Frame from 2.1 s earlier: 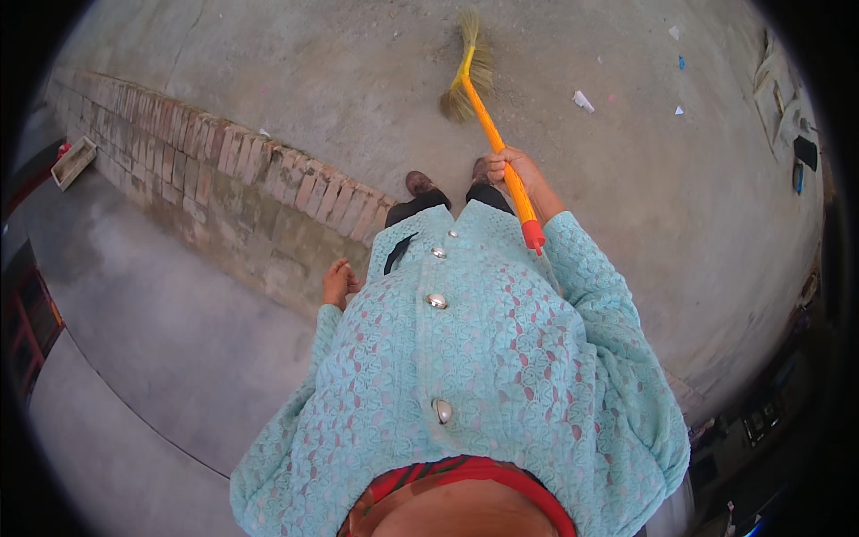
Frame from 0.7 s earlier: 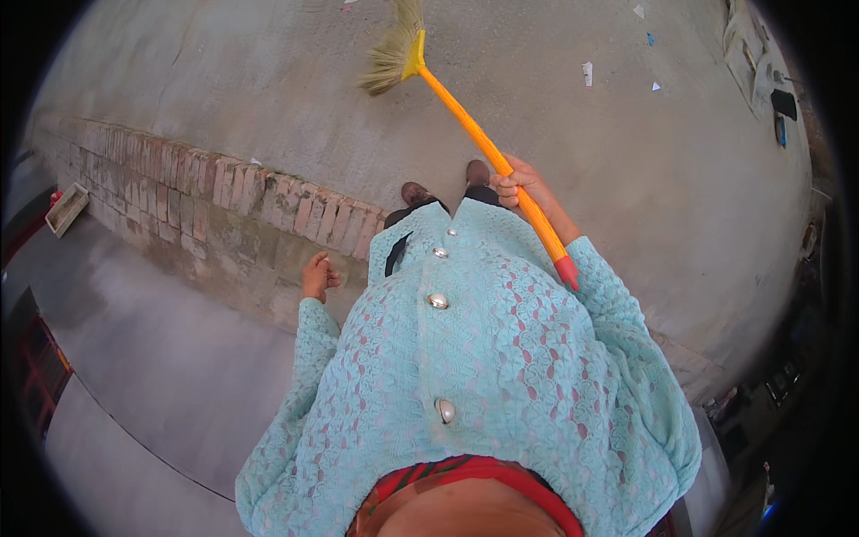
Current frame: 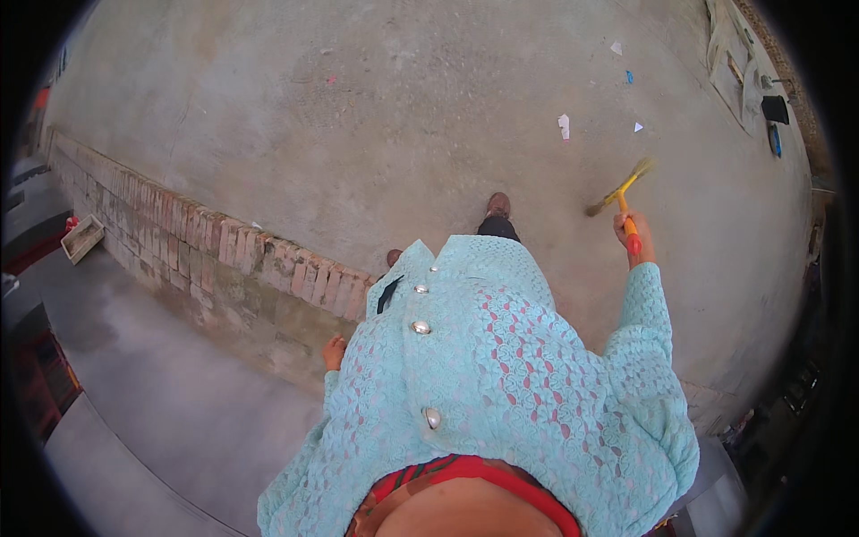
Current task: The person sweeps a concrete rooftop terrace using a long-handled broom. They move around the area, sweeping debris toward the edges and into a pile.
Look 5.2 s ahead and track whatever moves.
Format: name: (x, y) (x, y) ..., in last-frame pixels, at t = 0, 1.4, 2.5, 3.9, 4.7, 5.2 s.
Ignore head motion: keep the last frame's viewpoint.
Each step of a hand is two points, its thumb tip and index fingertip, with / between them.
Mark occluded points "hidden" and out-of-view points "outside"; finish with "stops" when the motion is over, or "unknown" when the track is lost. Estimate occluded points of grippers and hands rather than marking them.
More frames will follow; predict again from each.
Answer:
straw broom with orange handle: (623, 204) (681, 178) (537, 39) (577, 28) (706, 74) (686, 72)
small blue wrapper: (628, 77) (628, 77) (628, 77) (628, 77) (628, 77) (639, 63)
left hand: (344, 338)/(343, 333) (367, 209)/(367, 203) (541, 90)/(543, 101) (553, 64)/(546, 67) (680, 73)/(676, 76) (668, 69)/(664, 70)
right hand: (616, 211)/(616, 210) (667, 215)/(670, 210) (513, 83)/(518, 72) (627, 226)/(622, 223) (687, 226)/(682, 227) (703, 195)/(697, 194)

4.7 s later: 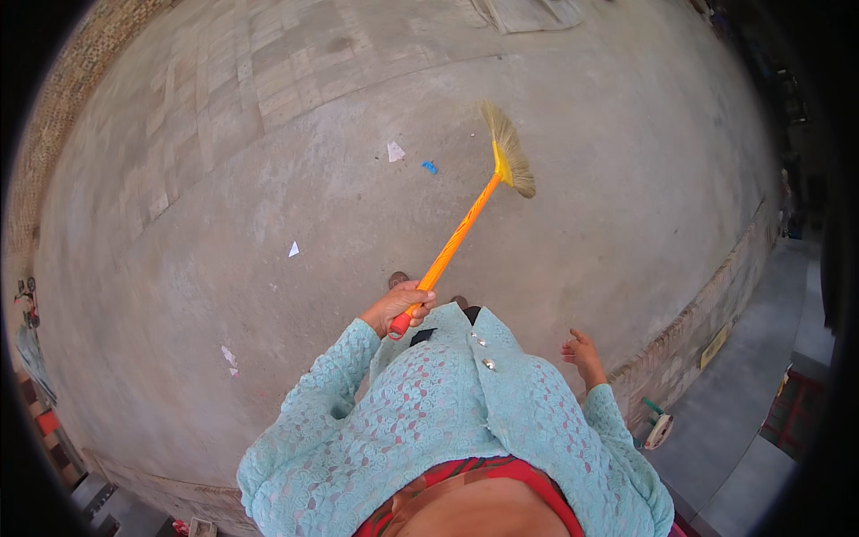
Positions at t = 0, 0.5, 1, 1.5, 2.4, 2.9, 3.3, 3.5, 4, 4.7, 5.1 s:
straw broom with orange handle: (470, 219) (459, 195) (397, 169) (497, 119) (342, 167) (405, 181) (321, 206) (334, 179) (465, 126) (377, 144) (357, 103)
small blue wrapper: (429, 166) (436, 160) (390, 156) (339, 154) (339, 154) (339, 154) (267, 200) (266, 197) (251, 219) stops
left hand: (434, 295)/(436, 294) (435, 247)/(433, 253) (406, 257)/(402, 260) (479, 156)/(478, 160) (362, 233)/(361, 234) (411, 242)/(412, 247) (363, 258)/(362, 262) (377, 245)/(373, 246) (453, 174)/(454, 178) (384, 206)/(381, 209) (384, 183)/(378, 182)
right hand: (568, 342)/(570, 331) (574, 279)/(571, 271) (585, 249)/(581, 245) (591, 259)/(589, 254) (566, 237)/(561, 232) (548, 180)/(541, 176) (517, 125)/(507, 122) (550, 153)/(545, 149) (574, 237)/(569, 231) (563, 212)/(558, 208) (565, 209)/(559, 205)

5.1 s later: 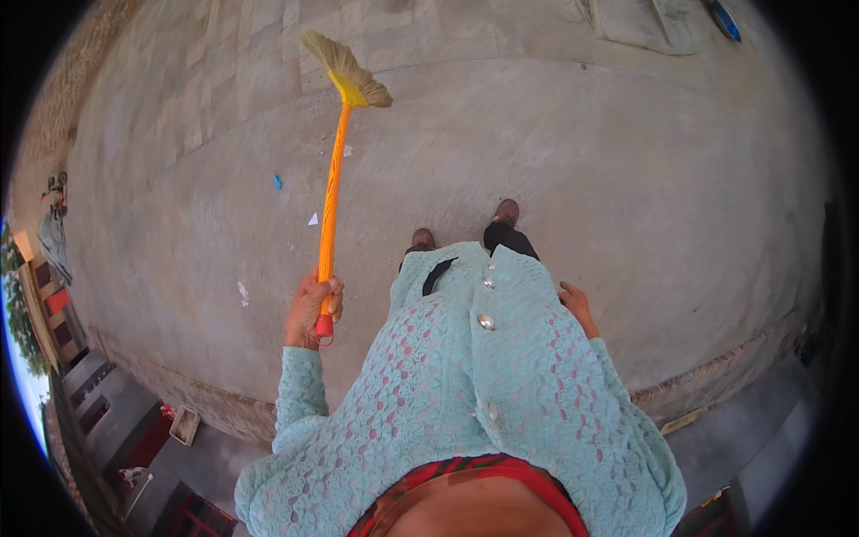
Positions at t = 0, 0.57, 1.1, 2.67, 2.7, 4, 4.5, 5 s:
straw broom with orange handle: (334, 172) (494, 175) (383, 153) (427, 18) (426, 17) outside outside outside
left hand: (338, 282)/(338, 270) (457, 234)/(455, 234) (388, 234)/(385, 230) (449, 73)/(442, 73) (448, 72)/(440, 72) (422, 35)/(422, 38) outside outside
right hand: (560, 293)/(561, 281) (570, 301)/(570, 291) (601, 259)/(599, 251) (641, 126)/(634, 124) (643, 125)/(636, 123) outside/(556, 0) (580, 3)/(576, 7) outside

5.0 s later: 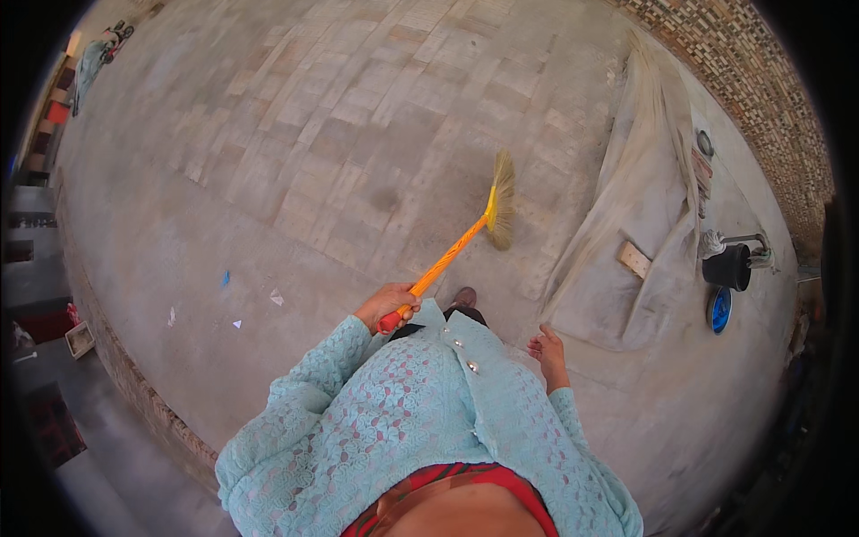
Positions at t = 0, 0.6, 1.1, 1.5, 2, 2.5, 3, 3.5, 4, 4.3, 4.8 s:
straw broom with orange handle: (455, 250) (354, 197) (403, 112) (505, 92) (441, 53) (434, 19) (397, 21) outside (514, 3) (484, 8) outside
left hand: (417, 301)/(423, 295) (356, 240)/(356, 241) (388, 176)/(387, 166) (479, 120)/(481, 124) (447, 83)/(444, 86) (425, 41)/(425, 48) (404, 40)/(401, 46) outside/(416, 3) (504, 14)/(503, 20) (480, 20)/(479, 24) outside/(436, 1)
right hand: (539, 340)/(540, 329) (563, 269)/(559, 262) (572, 245)/(571, 243) (582, 229)/(580, 230) (607, 147)/(603, 149) (575, 92)/(573, 97) (565, 91)/(563, 98) (592, 96)/(589, 101) (595, 101)/(592, 107) (603, 115)/(599, 121) (603, 103)/(598, 108)

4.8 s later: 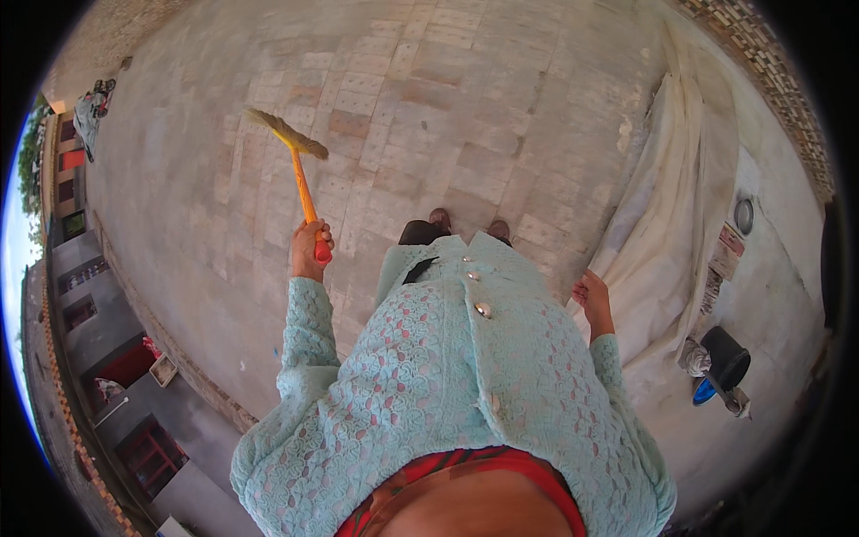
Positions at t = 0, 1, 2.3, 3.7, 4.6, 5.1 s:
straw broom with orange handle: (301, 179) (367, 114) (554, 57) (627, 11) outside (625, 21)
left hand: (322, 221)/(321, 219) (365, 156)/(368, 156) (516, 76)/(518, 80) (602, 19)/(604, 24) outside (592, 20)/(593, 29)
right hand: (585, 278)/(584, 269) (595, 211)/(594, 204) (644, 205)/(640, 203) (675, 121)/(670, 125) (657, 103)/(652, 108) (662, 130)/(657, 134)

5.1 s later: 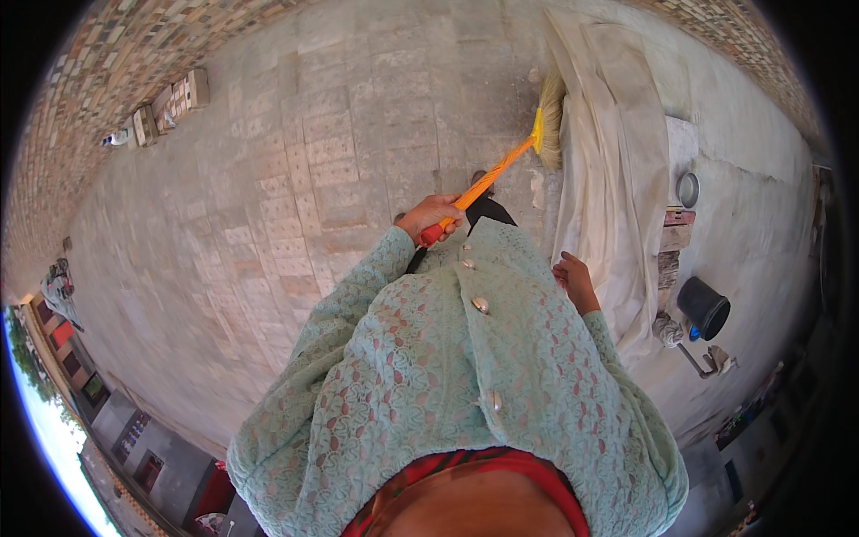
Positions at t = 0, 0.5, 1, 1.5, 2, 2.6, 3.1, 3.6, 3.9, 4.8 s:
straw broom with orange handle: (501, 168) (379, 182) (411, 158) (448, 151) (318, 237) (390, 213) (322, 263) (323, 193) (416, 150) (355, 149)
left hand: (459, 215)/(465, 200) (354, 268)/(355, 246) (371, 260)/(375, 230) (424, 202)/(429, 191) (331, 324)/(322, 301) (367, 299)/(369, 275) (330, 328)/(326, 310) (333, 298)/(322, 269) (390, 233)/(392, 206) (345, 246)/(344, 219)
right hand: (564, 261)/(562, 252) (548, 247)/(546, 237) (550, 246)/(548, 237) (557, 244)/(555, 235) (545, 233)/(543, 222) (546, 232)/(544, 222) (543, 232)/(541, 222) (548, 234)/(546, 224) (551, 237)/(549, 229) (486, 155)/(484, 151)

